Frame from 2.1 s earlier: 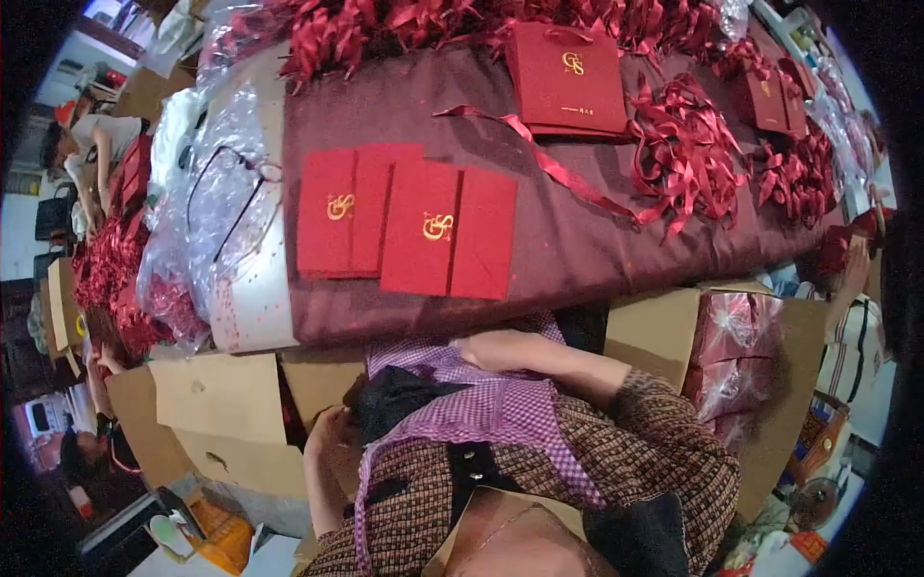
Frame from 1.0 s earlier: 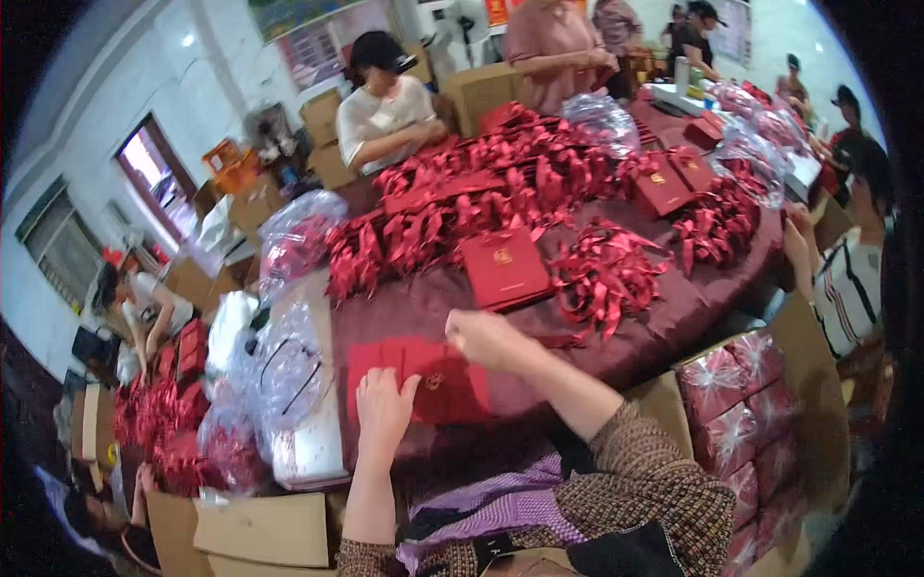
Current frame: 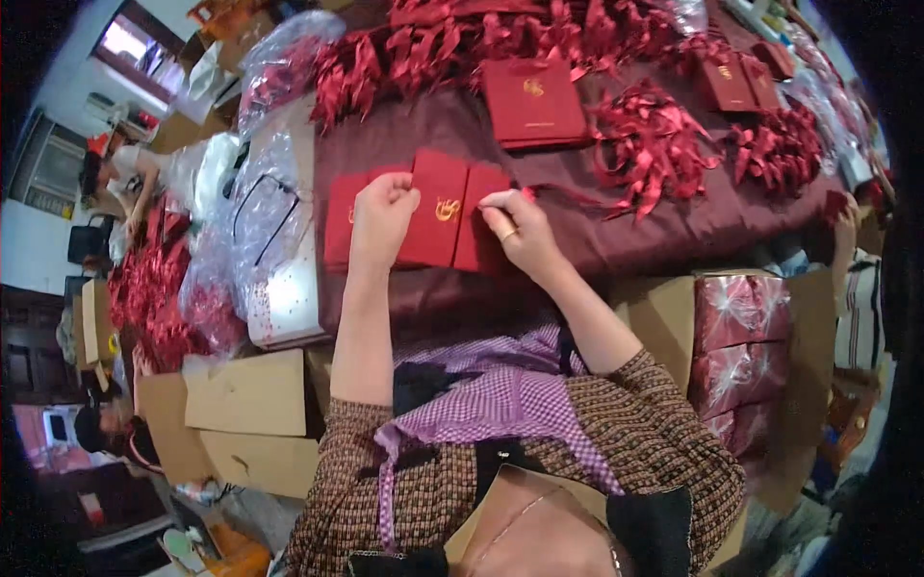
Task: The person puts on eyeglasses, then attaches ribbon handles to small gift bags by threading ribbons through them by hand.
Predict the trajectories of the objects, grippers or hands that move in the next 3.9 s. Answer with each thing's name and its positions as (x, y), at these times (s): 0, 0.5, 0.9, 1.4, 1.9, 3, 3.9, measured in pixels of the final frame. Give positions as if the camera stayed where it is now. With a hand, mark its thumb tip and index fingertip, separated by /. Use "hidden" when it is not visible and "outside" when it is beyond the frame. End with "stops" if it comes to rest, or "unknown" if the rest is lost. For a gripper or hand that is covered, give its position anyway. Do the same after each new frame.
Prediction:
dark-framed eyeglasses: (279, 209) (279, 209) (279, 209) (279, 209) (279, 209) (421, 173) (487, 167)
red satin ribbon: (575, 198) (569, 197) (570, 203) (582, 209) (585, 209) (492, 195) (560, 187)
left hand: (415, 193)/(412, 182) (405, 198)/(406, 180) (414, 206)/(414, 187) (321, 204)/(307, 189) (278, 240)/(273, 240) (332, 175)/(324, 115) (246, 172)/(290, 140)
right hand: (488, 212)/(486, 204) (477, 213)/(478, 205) (459, 212)/(462, 201) (477, 184)/(477, 149) (478, 187)/(478, 164) (460, 145)/(459, 122) (779, 179)/(707, 114)

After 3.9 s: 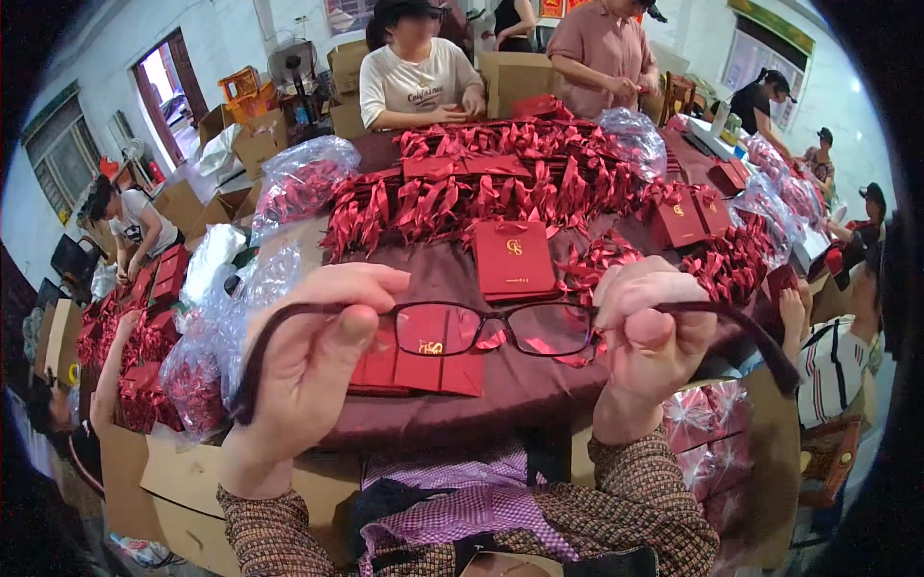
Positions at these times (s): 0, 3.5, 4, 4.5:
right hand: (651, 325)/(621, 295) (838, 315)/(844, 305) (846, 320)/(850, 321) (847, 329)/(842, 349)

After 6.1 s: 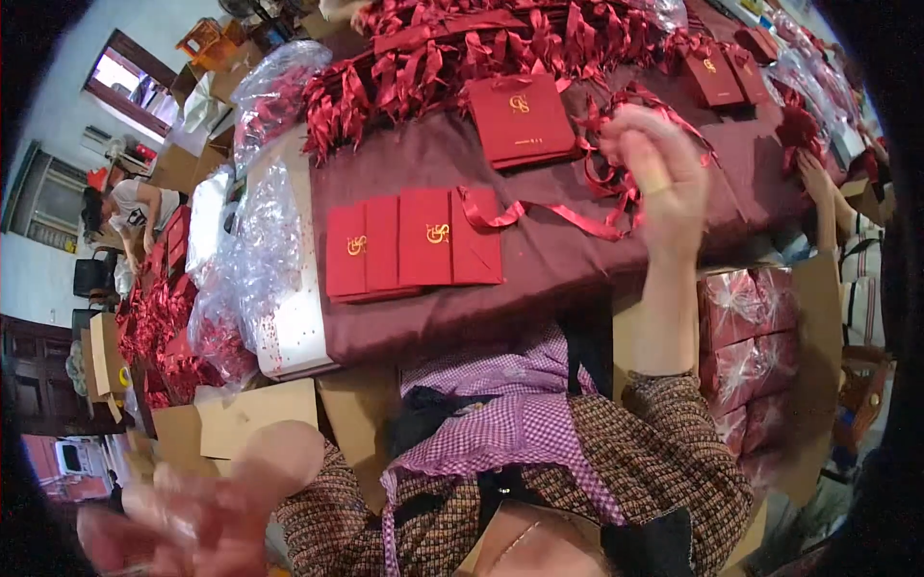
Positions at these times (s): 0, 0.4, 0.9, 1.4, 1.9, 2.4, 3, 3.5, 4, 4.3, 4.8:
red gift bag with gold logo: (449, 237) (449, 237) (447, 240) (445, 234) (438, 241) (421, 245) (416, 240) (435, 248) (429, 254) (454, 265) (468, 289)
red satin ribbon: (549, 209) (573, 219) (573, 218) (567, 213) (559, 216) (542, 238) (546, 250) (555, 246) (523, 266) (502, 280) (490, 285)
right hand: (648, 134)/(636, 109) (475, 202)/(481, 188) (471, 202)/(472, 192) (461, 209)/(461, 200) (452, 213)/(454, 205) (421, 220)/(421, 212) (419, 223)/(423, 220) (427, 218)/(432, 212) (435, 238)/(426, 211) (443, 237)/(416, 224) (466, 252)/(444, 247)

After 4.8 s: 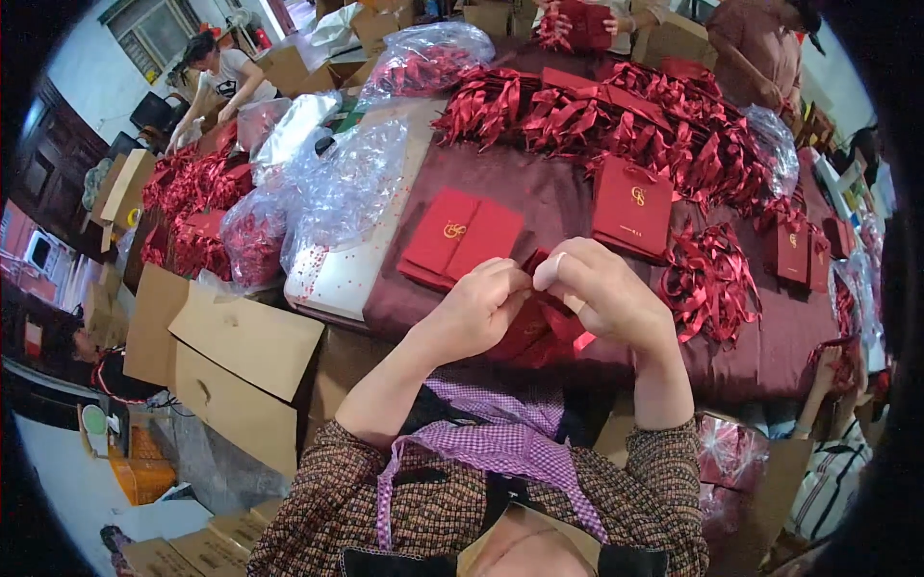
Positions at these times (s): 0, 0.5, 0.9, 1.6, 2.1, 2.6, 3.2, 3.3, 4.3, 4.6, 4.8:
red gift bag with gold logo: (537, 325) (527, 333) (530, 326) (526, 290) (530, 287) (531, 274) (530, 271) (529, 272) (526, 267) stops
red satin ribbon: (570, 332) (563, 317) (508, 265) (534, 253) (547, 275) (539, 254) (538, 253) (538, 252) (533, 249) stops
left hand: (520, 295)/(525, 288) (511, 291)/(522, 281) (461, 232)/(468, 229) (488, 266)/(481, 261) (492, 260)/(483, 262) (492, 260)/(492, 259) (494, 291)/(505, 267) (495, 293)/(506, 267) (496, 283)/(502, 270) (495, 293)/(503, 272) (493, 293)/(499, 273)
right hand: (556, 294)/(547, 281) (549, 280)/(547, 271) (556, 281)/(554, 274) (571, 258)/(563, 241) (572, 347)/(568, 337) (555, 316)/(553, 301) (528, 304)/(534, 302) (527, 303)/(534, 301) (520, 299)/(527, 301) stops

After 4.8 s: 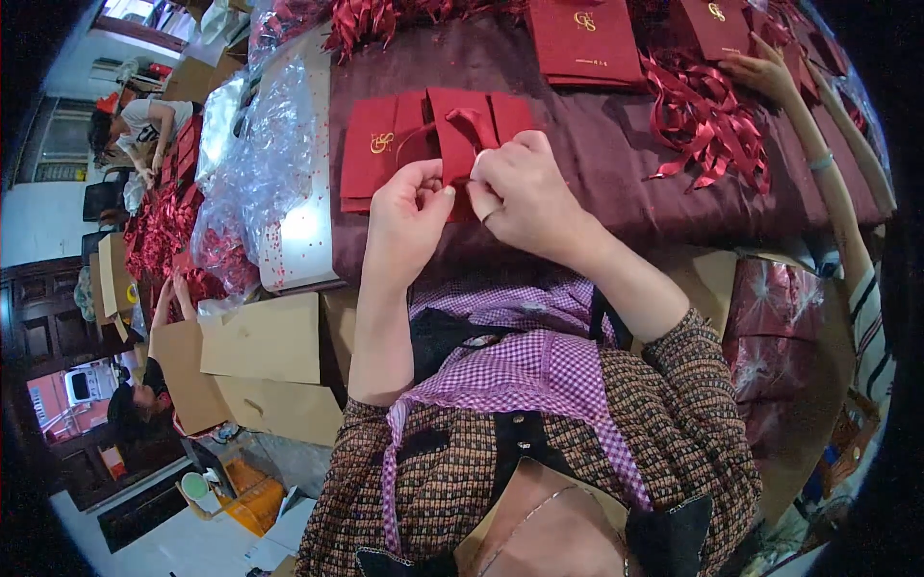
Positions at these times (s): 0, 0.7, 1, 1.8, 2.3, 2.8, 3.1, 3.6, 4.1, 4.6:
red gift bag with gold logo: (468, 147) (473, 153) (472, 154) (503, 147) (496, 163) (527, 278) (530, 310) (510, 251) (509, 221) (528, 238)
red satin ribbon: (468, 120) (462, 122) (462, 123) (495, 129) (489, 142) (470, 199) (465, 204) (459, 212) (444, 163) (463, 133)
left hand: (449, 192)/(448, 166) (441, 197)/(438, 171) (438, 198)/(437, 171) (476, 197)/(473, 182) (465, 217)/(469, 199) (468, 258)/(487, 242) (469, 278)/(475, 276) (391, 198)/(409, 207) (459, 199)/(481, 186) (468, 210)/(484, 191)
right hand: (477, 187)/(488, 186) (480, 192)/(494, 192) (479, 196)/(493, 197) (504, 199)/(506, 198) (495, 217)/(504, 213) (494, 254)/(491, 223) (490, 290)/(506, 270) (500, 217)/(513, 209) (485, 123)/(481, 116) (473, 101)/(471, 93)

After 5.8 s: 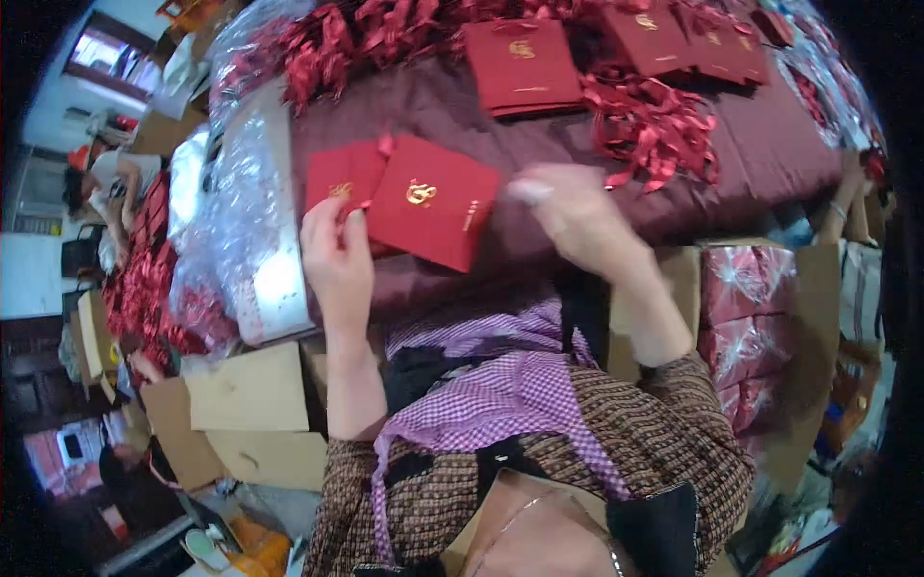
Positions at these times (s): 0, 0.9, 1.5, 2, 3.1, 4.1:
red gift bag with gold logo: (432, 202) (440, 203) (444, 216) (442, 214) (367, 200) (413, 156)
red satin ribbon: (385, 147) (386, 151) (384, 155) (382, 156) (291, 196) (342, 197)
red satin ribbon: hidden (591, 149) (583, 160) outside (363, 209) hidden
left hand: (352, 213)/(343, 200) (401, 173)/(385, 165) (407, 186)/(391, 173) (401, 194)/(387, 178) (333, 216)/(327, 188) (400, 220)/(390, 183)
right hand: (546, 210)/(524, 198) (543, 175)/(548, 160) (526, 168)/(528, 165) outside (375, 203)/(379, 195) (411, 192)/(420, 181)

